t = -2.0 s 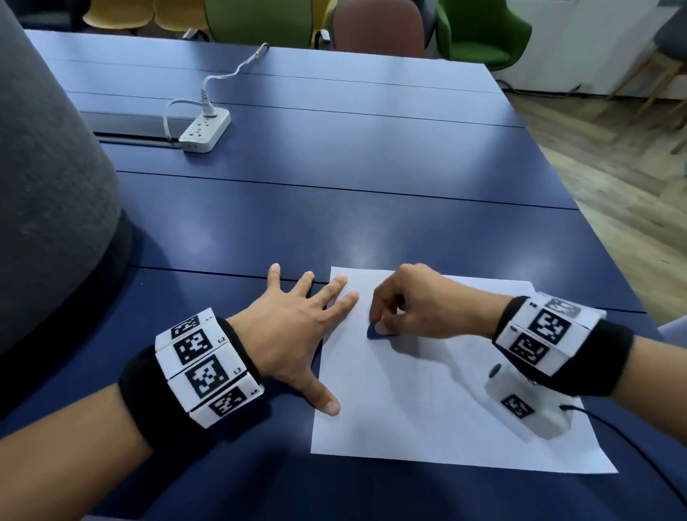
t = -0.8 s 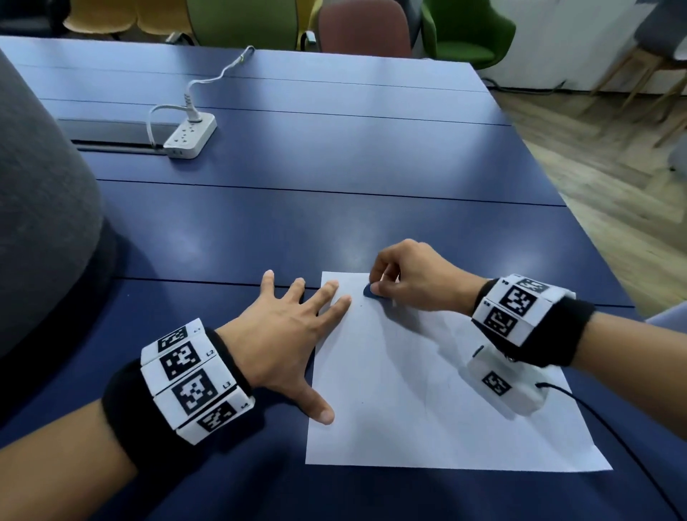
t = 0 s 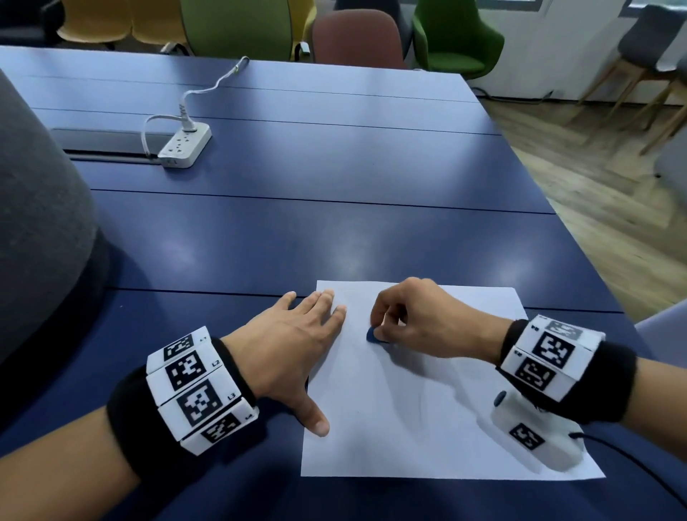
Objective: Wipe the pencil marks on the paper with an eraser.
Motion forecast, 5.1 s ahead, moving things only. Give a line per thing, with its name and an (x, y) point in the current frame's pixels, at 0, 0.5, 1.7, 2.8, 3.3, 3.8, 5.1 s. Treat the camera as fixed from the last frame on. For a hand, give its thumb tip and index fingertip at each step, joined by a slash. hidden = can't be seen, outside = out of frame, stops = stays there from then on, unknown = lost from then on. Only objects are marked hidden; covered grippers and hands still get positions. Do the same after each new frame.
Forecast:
small blue eraser: (374, 335) (387, 295) (376, 359) (377, 331) (360, 337) (379, 360) (368, 371)
left hand: (331, 431)/(347, 300) (325, 438)/(349, 299) (323, 434)/(361, 306) (324, 434)/(362, 306) (326, 434)/(349, 298) (323, 434)/(371, 314) (324, 437)/(354, 300)
right hand: (376, 331)/(379, 331) (388, 293)/(391, 293) (376, 355)/(378, 352) (378, 329)/(379, 328) (363, 333)/(361, 332) (383, 354)/(380, 351) (374, 368)/(367, 366)

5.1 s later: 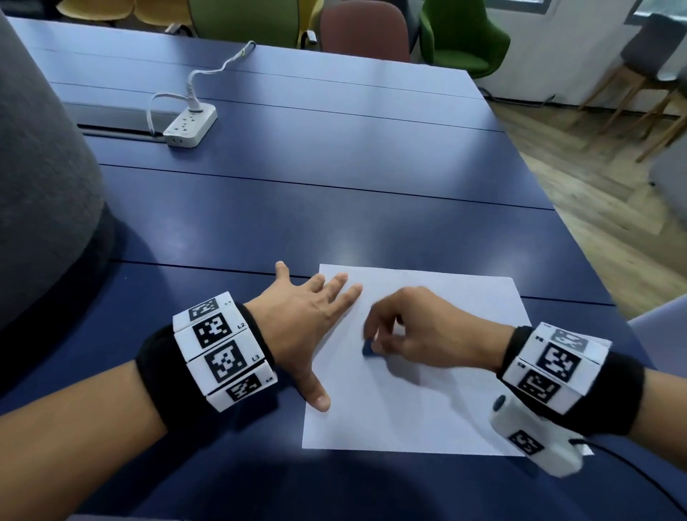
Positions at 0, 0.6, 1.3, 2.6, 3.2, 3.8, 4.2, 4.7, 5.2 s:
small blue eraser: (369, 348) (371, 325) (378, 313) (464, 375) (463, 374) (464, 374) (461, 370) (454, 350) (406, 289)
left hand: (324, 409)/(357, 281) (324, 409)/(348, 276) (324, 410)/(347, 282) (365, 402)/(342, 312) (417, 367)/(386, 288) (397, 424)/(404, 336) (366, 383)/(378, 308) (351, 348)/(384, 269) (340, 343)/(376, 267)
right hand: (375, 346)/(369, 343) (371, 324)/(376, 322) (378, 312)/(382, 310) (458, 376)/(456, 376) (457, 375)/(456, 377) (459, 373)/(456, 373) (460, 369)/(455, 369) (451, 349)/(448, 351) (404, 283)/(409, 279)

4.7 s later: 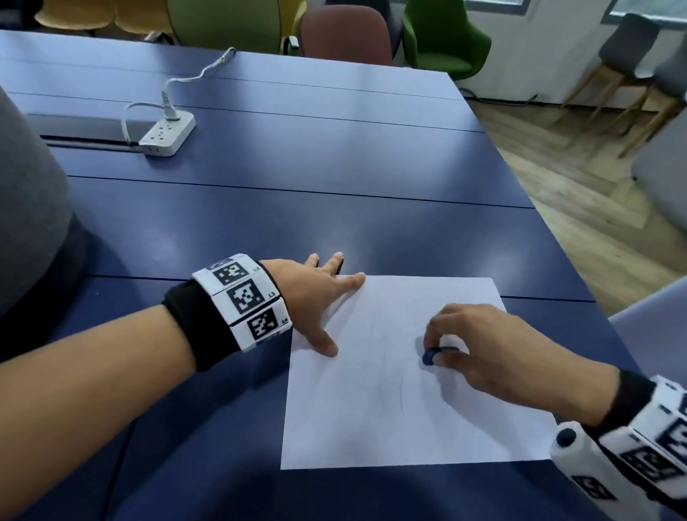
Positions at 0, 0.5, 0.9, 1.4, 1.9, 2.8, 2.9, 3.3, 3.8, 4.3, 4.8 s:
small blue eraser: (434, 354) (386, 293) (380, 297) (377, 303) (373, 316) (366, 323) (362, 335) (357, 378) (363, 365) (385, 308) (367, 328)
left hand: (331, 356)/(364, 274) (320, 352)/(356, 272) stops
right hand: (431, 353)/(428, 356) (384, 287)/(389, 283) (380, 296)/(384, 295) (375, 299)/(378, 299) (371, 315)/(377, 314) (364, 321)/(369, 320) (362, 335)/(365, 333) (361, 377)/(357, 379) (365, 360)/(361, 360) (382, 305)/(388, 307) (368, 322)/(370, 323)

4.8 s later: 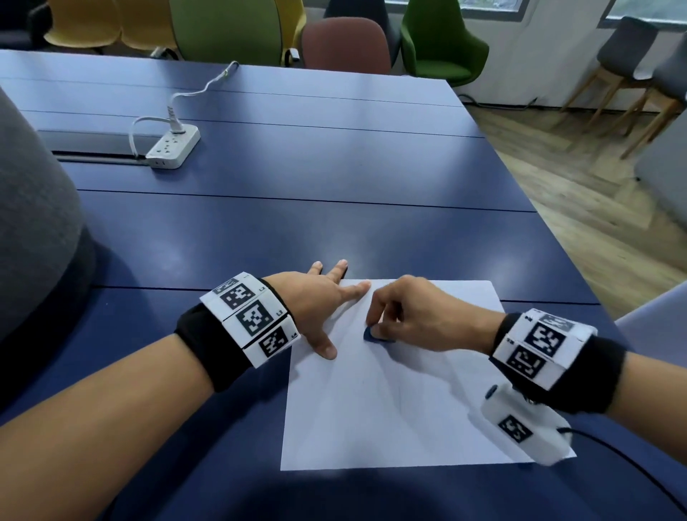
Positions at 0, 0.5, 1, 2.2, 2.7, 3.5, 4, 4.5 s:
small blue eraser: (372, 335) (393, 304) (391, 330) (393, 320) (377, 361) (384, 342) (381, 402) (375, 380)
right hand: (373, 330)/(376, 330) (389, 301)/(395, 302) (388, 327)/(394, 327) (390, 317)/(395, 318) (375, 356)/(373, 349) (384, 341)/(385, 339) (385, 397)/(380, 400) (383, 375)/(373, 377)

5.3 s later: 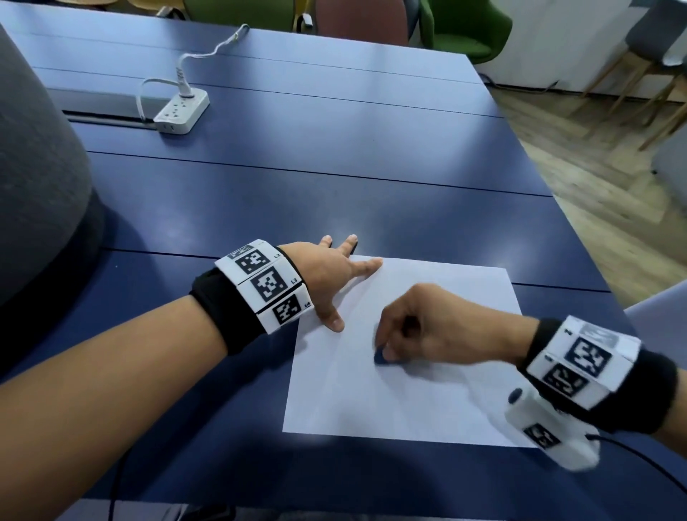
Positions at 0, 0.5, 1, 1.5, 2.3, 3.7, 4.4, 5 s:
small blue eraser: (382, 356) (393, 328) (398, 308) (380, 323) (371, 330) (487, 410) (483, 408) (478, 408)
left hand: (331, 331)/(377, 260) (331, 330)/(377, 258) (331, 330)/(377, 258) (330, 329)/(379, 259) (330, 330)/(379, 259) (331, 329)/(380, 257) (418, 466)/(446, 371) (436, 375)/(408, 298)
right hand: (389, 354)/(383, 355) (395, 322)/(396, 320) (397, 308)/(401, 307) (382, 320)/(385, 318) (374, 324)/(374, 323) (478, 411)/(465, 384) (475, 415)/(470, 398) (473, 418)/(467, 390)

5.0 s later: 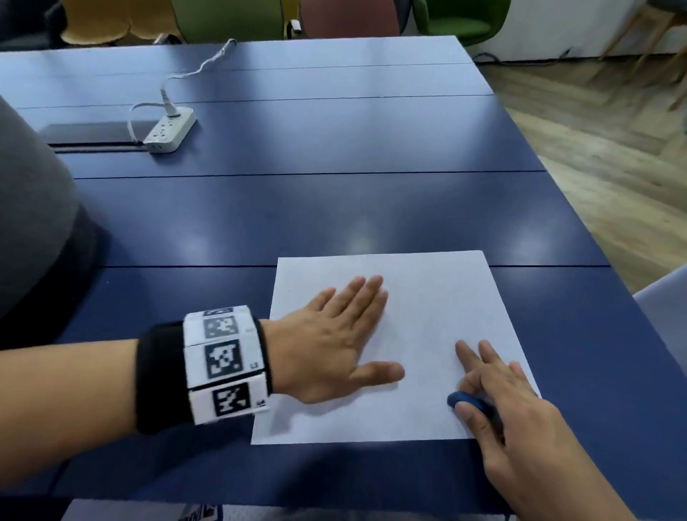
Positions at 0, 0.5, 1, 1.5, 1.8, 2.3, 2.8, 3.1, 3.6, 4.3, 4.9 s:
small blue eraser: (462, 400) (460, 400) (463, 401) (463, 399) (463, 398) (462, 399) (463, 397) (458, 360) (395, 270) (398, 267) (391, 282)
left hand: (403, 368)/(382, 292) (327, 316)/(297, 262) (326, 362)/(307, 286) (326, 378)/(311, 292) (327, 381)/(311, 295) (345, 338)/(333, 273) (367, 320)/(384, 253) (362, 325)/(394, 260) (366, 327)/(400, 253) (364, 325)/(393, 252) (363, 326)/(392, 252)
right hand: (456, 411)/(451, 382) (453, 412)/(449, 384) (457, 413)/(445, 398) (457, 413)/(453, 385) (457, 414)/(453, 385) (453, 405)/(464, 359) (448, 390)/(443, 362) (451, 360)/(460, 364) (395, 268)/(395, 263) (397, 265)/(400, 266) (391, 276)/(394, 276)

